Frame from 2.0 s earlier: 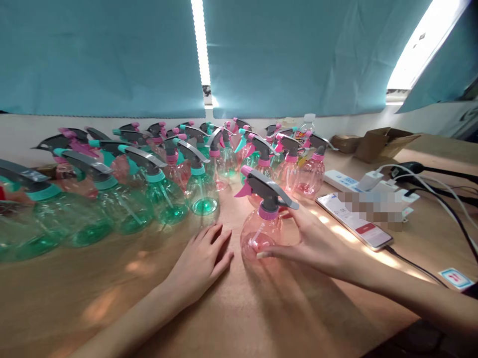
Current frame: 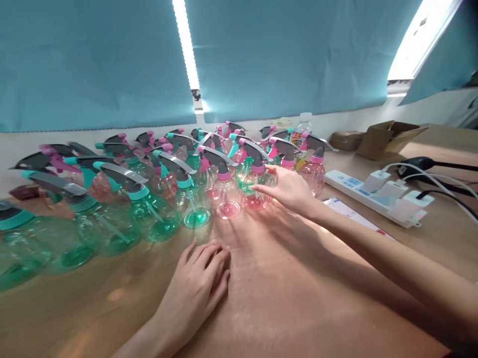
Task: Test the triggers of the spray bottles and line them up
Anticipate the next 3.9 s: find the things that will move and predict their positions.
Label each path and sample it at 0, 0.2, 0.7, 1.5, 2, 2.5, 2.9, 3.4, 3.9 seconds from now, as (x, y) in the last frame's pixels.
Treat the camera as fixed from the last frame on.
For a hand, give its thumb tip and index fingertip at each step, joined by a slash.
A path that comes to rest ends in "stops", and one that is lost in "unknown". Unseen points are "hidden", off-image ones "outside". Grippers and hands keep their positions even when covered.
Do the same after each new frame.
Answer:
pink spray bottle with teal nozzle: (258, 181) (258, 181) (270, 214) (275, 253) (263, 241) (257, 237) stops
left hand: (221, 269)/(232, 255) (227, 267)/(239, 255) (260, 254)/(246, 216) (283, 291)/(266, 234) (242, 279)/(238, 236) (235, 274)/(235, 242) stops
right hand: (253, 186)/(264, 170) (246, 185)/(257, 171) (261, 224)/(265, 204) (248, 232)/(244, 218) (240, 218)/(247, 221) (238, 223)/(227, 201) (237, 224)/(222, 196) (242, 227)/(226, 198) (244, 226)/(232, 216)

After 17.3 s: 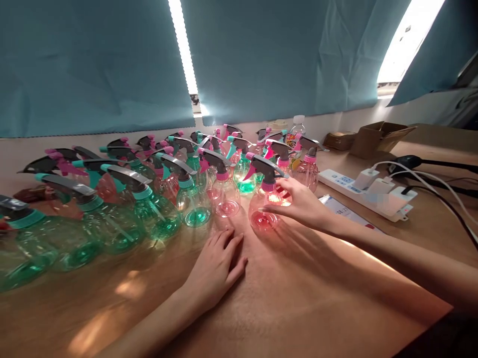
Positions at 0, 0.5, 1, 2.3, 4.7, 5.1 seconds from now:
pink spray bottle with teal nozzle: (267, 199) (257, 185) (253, 180) stops
pink spray bottle with pink trigger: (282, 171) (282, 171) (282, 171) (283, 170) (248, 238) (245, 237)
left hand: (244, 258)/(244, 239) (254, 244)/(255, 229) (255, 243)/(257, 228) (280, 235)/(285, 225) (229, 286)/(227, 245) (228, 284)/(228, 244)
right hand: (262, 210)/(267, 189) (251, 190)/(259, 173) (248, 188)/(256, 174) (275, 172)/(279, 171) (236, 213)/(235, 211) (234, 220)/(229, 216)

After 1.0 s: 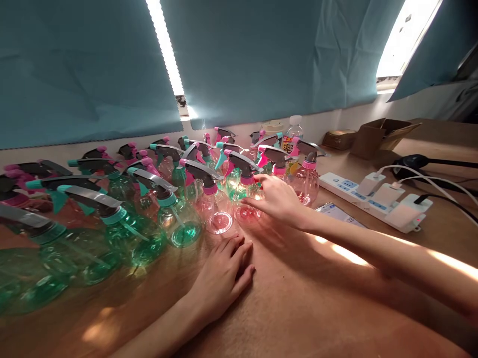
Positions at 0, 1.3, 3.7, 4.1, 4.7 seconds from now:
pink spray bottle with pink trigger: (278, 175) (280, 179) (236, 279) (231, 283) (225, 281)
left hand: (251, 266)/(253, 247) (279, 257)/(284, 244) (220, 324)/(219, 270) stops
right hand: (241, 201)/(250, 184) (271, 182)/(275, 180) (223, 244)/(223, 239) (220, 256)/(214, 248) (214, 269)/(202, 218)

